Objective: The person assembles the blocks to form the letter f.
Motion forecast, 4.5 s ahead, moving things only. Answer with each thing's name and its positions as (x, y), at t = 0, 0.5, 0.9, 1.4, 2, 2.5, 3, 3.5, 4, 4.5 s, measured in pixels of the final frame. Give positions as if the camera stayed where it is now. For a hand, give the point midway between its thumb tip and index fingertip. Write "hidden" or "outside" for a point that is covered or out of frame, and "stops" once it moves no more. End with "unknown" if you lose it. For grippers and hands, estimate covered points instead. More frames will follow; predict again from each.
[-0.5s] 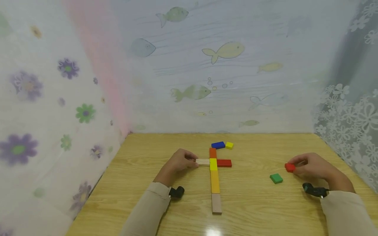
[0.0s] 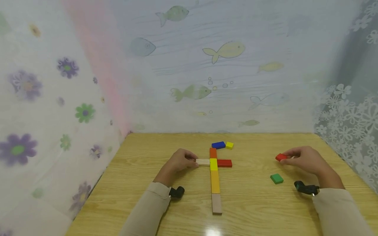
small red square block: (281, 157) (263, 144) (250, 140) (242, 146) (238, 148) stops
right hand: (279, 159) (262, 146) (248, 142) (241, 148) (236, 150) (235, 150) (234, 150) (235, 148) (237, 142) (249, 151)

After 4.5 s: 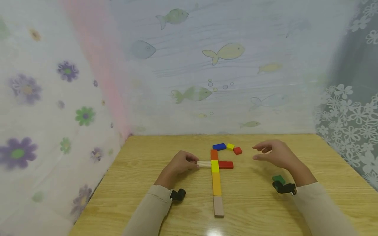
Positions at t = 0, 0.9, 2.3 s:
small green square block: (278, 179) (279, 180) (243, 159)
right hand: (251, 153) (275, 182) (241, 160)

